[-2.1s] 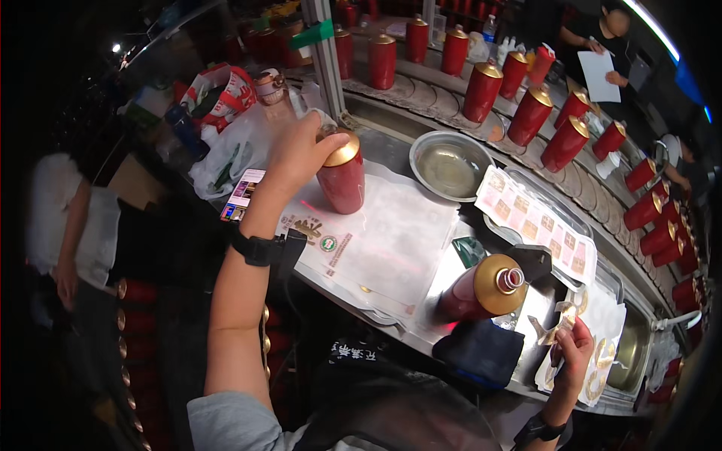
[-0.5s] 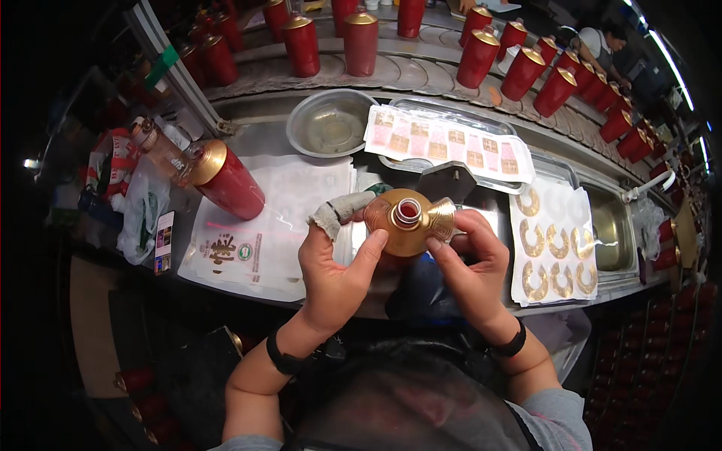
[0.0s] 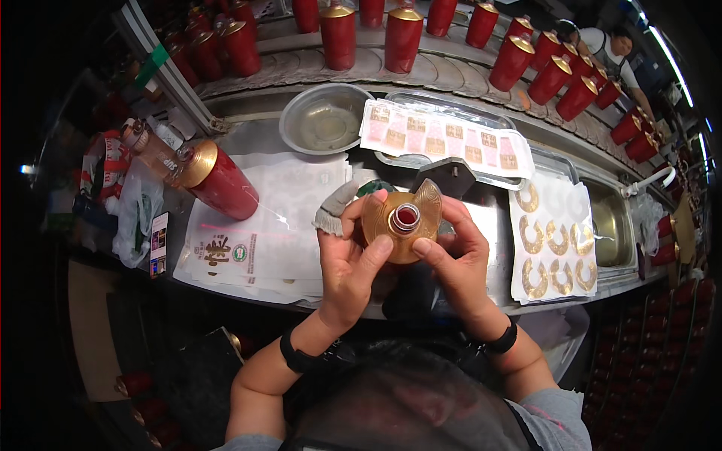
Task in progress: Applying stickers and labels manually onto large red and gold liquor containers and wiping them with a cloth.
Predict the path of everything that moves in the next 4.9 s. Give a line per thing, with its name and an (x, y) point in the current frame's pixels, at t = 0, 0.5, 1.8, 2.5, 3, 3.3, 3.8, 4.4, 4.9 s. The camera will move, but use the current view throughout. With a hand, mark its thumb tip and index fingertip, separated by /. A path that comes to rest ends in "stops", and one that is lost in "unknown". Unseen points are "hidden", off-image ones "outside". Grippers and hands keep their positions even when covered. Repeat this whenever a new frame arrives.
gold C-shaped sticker: (420, 220) (423, 231) (420, 222) (418, 222) (416, 223) (415, 223) (414, 222) (415, 225) (413, 235)
left hand: (388, 243)/(358, 188) (388, 244)/(353, 191) (385, 228)/(369, 187) (381, 220)/(369, 189) (377, 216)/(369, 189) (377, 215)/(368, 188) (386, 221)/(368, 187) (398, 240)/(370, 189) (395, 230)/(373, 187)
right hand: (418, 242)/(427, 204) (429, 230)/(436, 212) (431, 216)/(419, 195) (419, 230)/(413, 193) (412, 236)/(412, 194) (415, 229)/(412, 193) (417, 223)/(412, 192) (412, 237)/(413, 193) (418, 230)/(414, 196)

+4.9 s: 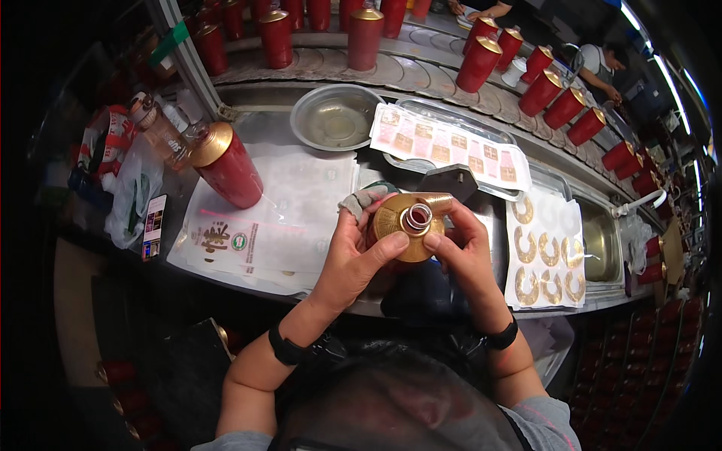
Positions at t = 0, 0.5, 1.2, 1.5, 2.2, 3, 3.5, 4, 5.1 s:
gold C-shaped sticker: (419, 241) (413, 243) (413, 246) (412, 250) (414, 253) (408, 253) (410, 256) (407, 252) (404, 248)
left hand: (403, 236)/(383, 189) (398, 225)/(384, 187) (409, 257)/(383, 192) (395, 236)/(380, 188) (407, 253)/(379, 192) (389, 231)/(378, 187) (384, 288)/(363, 212) (378, 243)/(393, 219) (421, 266)/(394, 210)
right hand: (424, 238)/(423, 203) (421, 241)/(423, 206) (421, 250)/(423, 211) (423, 244)/(424, 214) (418, 258)/(423, 212) (418, 262)/(424, 214) (420, 260)/(426, 213) (418, 255)/(425, 210) (427, 230)/(419, 204)

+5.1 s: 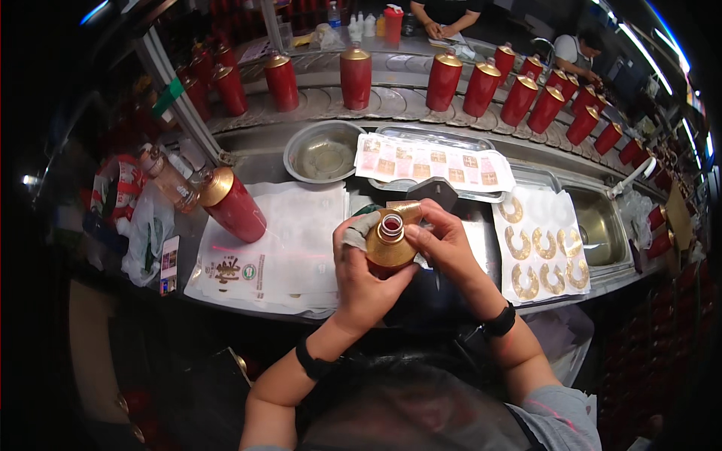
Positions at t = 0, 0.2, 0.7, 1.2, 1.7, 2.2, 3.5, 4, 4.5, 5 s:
left hand: (412, 266)/(379, 218) (383, 280)/(388, 209) (397, 247)/(386, 209) (378, 252)/(385, 209) stops
right hand: (410, 231)/(401, 212) (417, 246)/(409, 209) (407, 239)/(404, 212) (401, 250)/(403, 220) (393, 257)/(399, 220) (397, 250)/(404, 223) (395, 242)/(401, 225) (394, 250)/(400, 220) (397, 240)/(399, 222) (400, 257)/(401, 222)

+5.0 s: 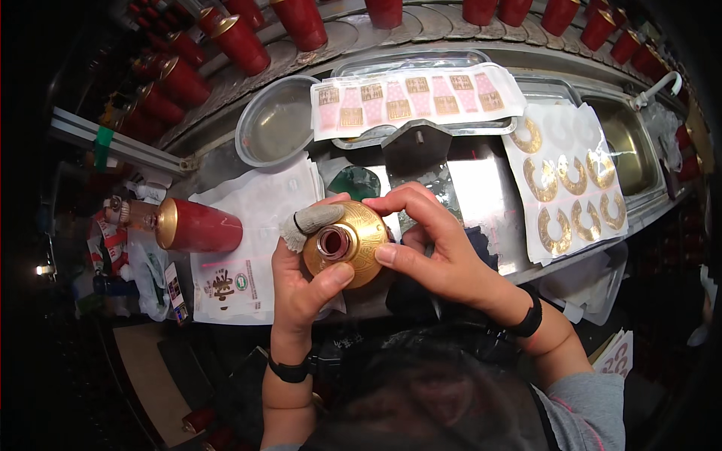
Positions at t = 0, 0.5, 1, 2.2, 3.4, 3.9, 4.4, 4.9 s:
red bottle with gold shoulder: (347, 246) (349, 246) (349, 246) (349, 245) (348, 227) (369, 228) (362, 224) (352, 223)
gold C-shaped sticker: (364, 250) (364, 250) (367, 250) (368, 252) (357, 222) (381, 223) (361, 234) (349, 230)
dark blue scraper: hidden (442, 256) (439, 282) (410, 194) (385, 275) (374, 274) (370, 256) (352, 257)
right hand: (379, 263)/(372, 206) (400, 212)/(386, 214) (385, 227)/(379, 206) (399, 198)/(409, 169) (401, 275)/(381, 266) (387, 289)/(375, 287) (376, 269)/(381, 264) (368, 263)/(353, 260)

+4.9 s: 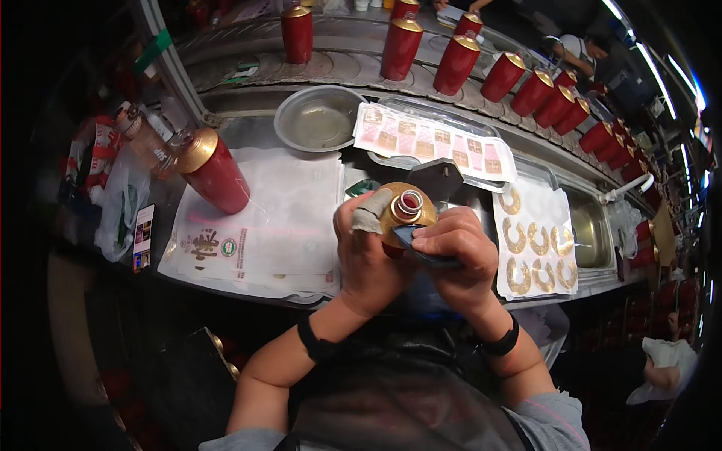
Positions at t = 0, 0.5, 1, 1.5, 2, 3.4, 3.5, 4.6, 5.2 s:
red bottle with gold shoulder: (403, 220) (392, 218) (388, 208) (379, 213) (369, 210) (357, 229) (364, 229) (395, 238) (399, 239)
gold C-shaped sticker: (398, 224) (388, 222) (393, 211) (383, 218) (372, 213) (355, 227) (363, 227) (396, 254) (399, 256)
dark blue scraper: (415, 240) (407, 240) (410, 236) (385, 260) (392, 266) (441, 209) (440, 223) (442, 176) (428, 171)
left hand: (418, 240)/(382, 188) (409, 256)/(388, 185) (402, 240)/(371, 194) (394, 237)/(364, 196) (385, 234)/(348, 188) (366, 269)/(351, 198) (373, 272)/(358, 199) (397, 281)/(380, 200) (403, 280)/(388, 208)
right hand: (420, 250)/(423, 241) (408, 252)/(412, 239) (412, 252)/(409, 234) (385, 267)/(387, 254) (388, 276)/(397, 258) (425, 212)/(437, 191) (423, 226)/(434, 204) (421, 193)/(423, 173) (413, 188)/(410, 166)

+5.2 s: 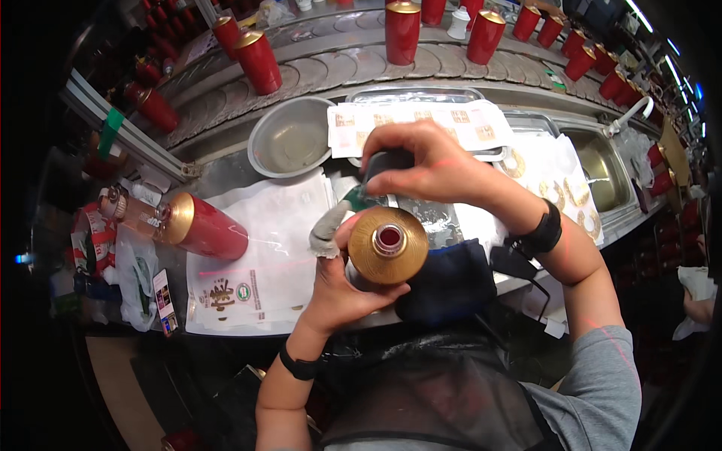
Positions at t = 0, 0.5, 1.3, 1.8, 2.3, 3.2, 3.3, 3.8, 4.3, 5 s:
red bottle with gold shoulder: hidden hidden hidden hidden hidden (207, 229) (206, 232) (178, 186) (211, 161) (209, 155)
red bottle with gold shoulder: (386, 246) (383, 241) (380, 243) (374, 223) (443, 249) (454, 235) (452, 236) (455, 235) (456, 237) (458, 231)
gold C-shaped sticker: (390, 264) (393, 248) (382, 241) (349, 180) (431, 190) (440, 174) (437, 175) (442, 177) (443, 178) (443, 169)
dark blue scraper: (388, 168) (420, 257) (421, 265) hidden hidden hidden hidden hidden hidden hidden
left hand: (402, 288)/(365, 217) (414, 263)/(375, 229) (410, 261)/(355, 234) (402, 223)/(330, 174) (454, 209)/(418, 199) (169, 208)/(158, 202) (169, 210)/(163, 203) (131, 162)/(133, 154) (186, 127)/(181, 127) (205, 299)/(175, 290)
right hand: (376, 193)/(367, 170) (429, 272)/(424, 268) (423, 280)/(422, 273) (478, 235)/(471, 230) (473, 276)/(468, 231) (488, 238)/(482, 209) (486, 238)/(482, 211) (484, 233)/(480, 209) (488, 232)/(485, 210) (488, 226)/(484, 203)

